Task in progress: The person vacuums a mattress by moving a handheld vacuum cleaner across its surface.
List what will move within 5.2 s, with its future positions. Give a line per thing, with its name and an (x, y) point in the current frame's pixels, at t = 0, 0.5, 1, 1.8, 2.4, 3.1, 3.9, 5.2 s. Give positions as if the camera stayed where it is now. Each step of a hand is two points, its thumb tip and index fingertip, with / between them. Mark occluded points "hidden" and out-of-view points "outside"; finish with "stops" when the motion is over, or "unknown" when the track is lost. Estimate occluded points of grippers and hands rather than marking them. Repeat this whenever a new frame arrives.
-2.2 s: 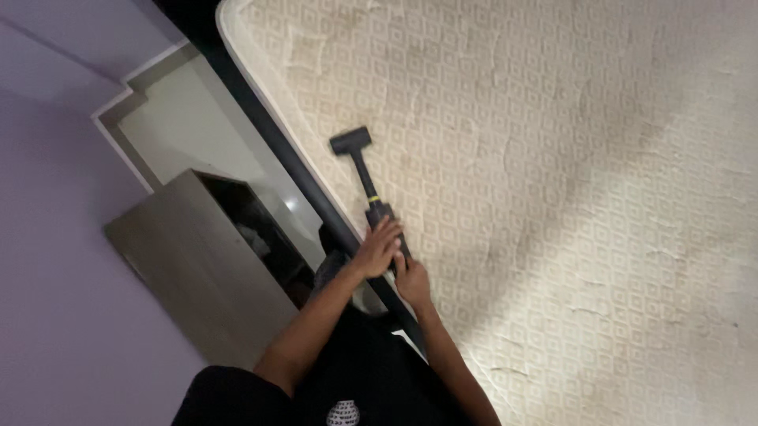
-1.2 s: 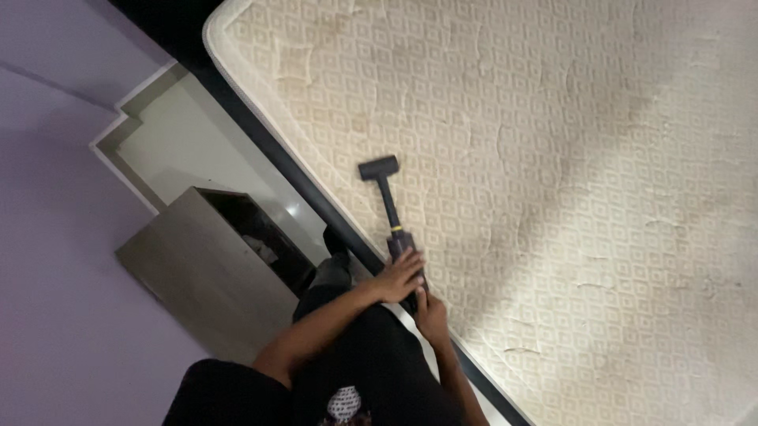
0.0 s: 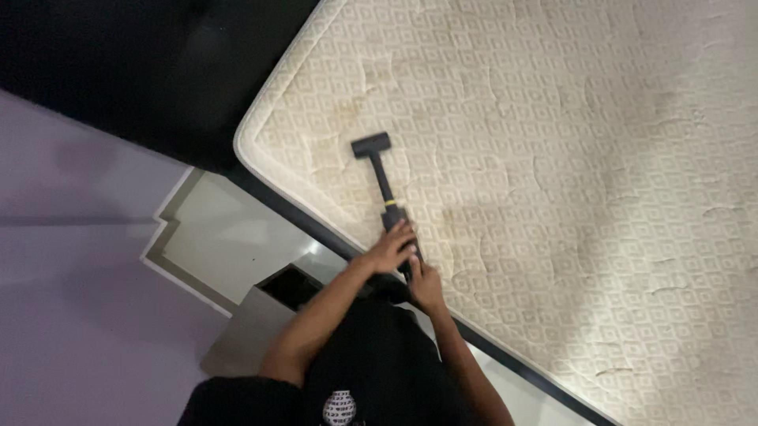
black handheld vacuum cleaner: (393, 211) (395, 216) (374, 163) (389, 160) (404, 107) (453, 46) (427, 110) (487, 91)
left hand: (412, 250)/(414, 236) (412, 259)/(417, 242) (374, 206)/(382, 192) (383, 198)/(394, 190) (398, 141)/(407, 139) (449, 77)/(454, 78) (424, 145)/(431, 140) (483, 120)/(490, 118)
right hand: (413, 257)/(408, 267) (411, 267)/(412, 277) (373, 209)/(367, 223) (383, 202)/(375, 217) (397, 145)/(382, 160) (454, 73)/(440, 93) (424, 154)/(410, 166) (487, 131)/(470, 149)

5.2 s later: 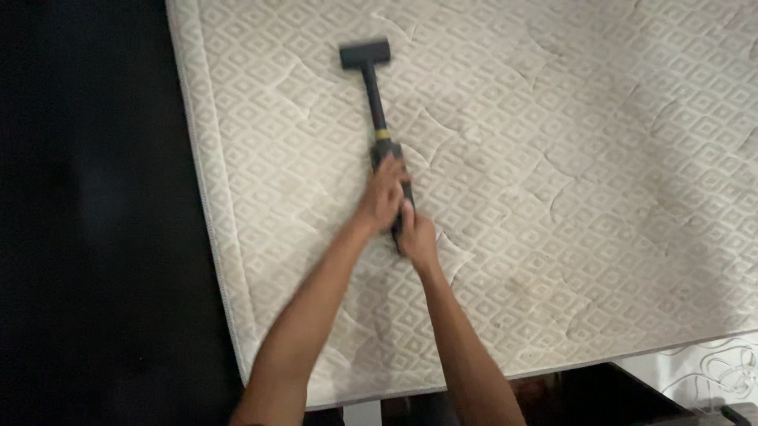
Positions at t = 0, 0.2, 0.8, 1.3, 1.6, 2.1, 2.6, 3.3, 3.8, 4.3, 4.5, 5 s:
black handheld vacuum cleaner: (385, 147) (385, 223) (356, 161) (381, 100) (349, 142) (343, 205) (349, 70) (338, 204) (352, 156) (376, 120) (381, 119) (377, 111)
left hand: (398, 184)/(406, 175) (401, 271)/(408, 257) (364, 201)/(375, 192) (388, 136)/(397, 134) (361, 186)/(369, 174) (348, 249)/(358, 242) (350, 102)/(362, 105) (338, 248)/(349, 239) (356, 196)/(367, 192) (377, 152)/(389, 154) (379, 152)/(394, 152) (380, 143)/(392, 142)
right hand: (406, 202)/(399, 223) (409, 290)/(398, 303) (367, 218)/(359, 233) (394, 150)/(380, 172) (369, 201)/(361, 221) (352, 270)/(344, 284) (349, 110)/(343, 130) (340, 267)/(328, 287) (358, 213)/(351, 228) (379, 167)/(373, 184) (384, 164)/(377, 179) (389, 156)/(384, 173)

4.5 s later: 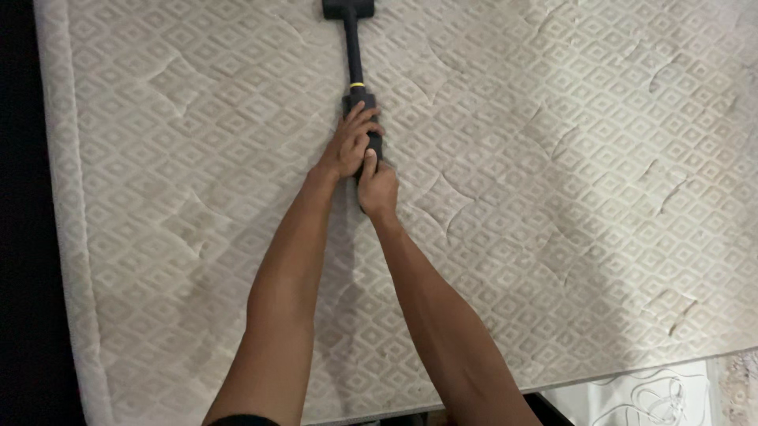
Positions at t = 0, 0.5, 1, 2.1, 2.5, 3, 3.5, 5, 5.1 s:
black handheld vacuum cleaner: (359, 99) (354, 91) (343, 83) (335, 73) (360, 89) (369, 171) (378, 243) (404, 225) (404, 209)
left hand: (363, 137)/(379, 135) (362, 127)/(376, 125) (359, 116)/(370, 113) (355, 95)/(363, 97) (374, 124)/(382, 121) (374, 217)/(386, 208) (388, 288)/(397, 278) (425, 270)/(429, 257) (426, 251)/(431, 240)
right hand: (369, 148)/(364, 167) (374, 139)/(371, 159) (372, 128)/(369, 151) (370, 107)/(365, 136) (383, 140)/(377, 153) (379, 236)/(372, 248) (397, 312)/(389, 326) (436, 287)/(428, 308) (440, 264)/(433, 286)

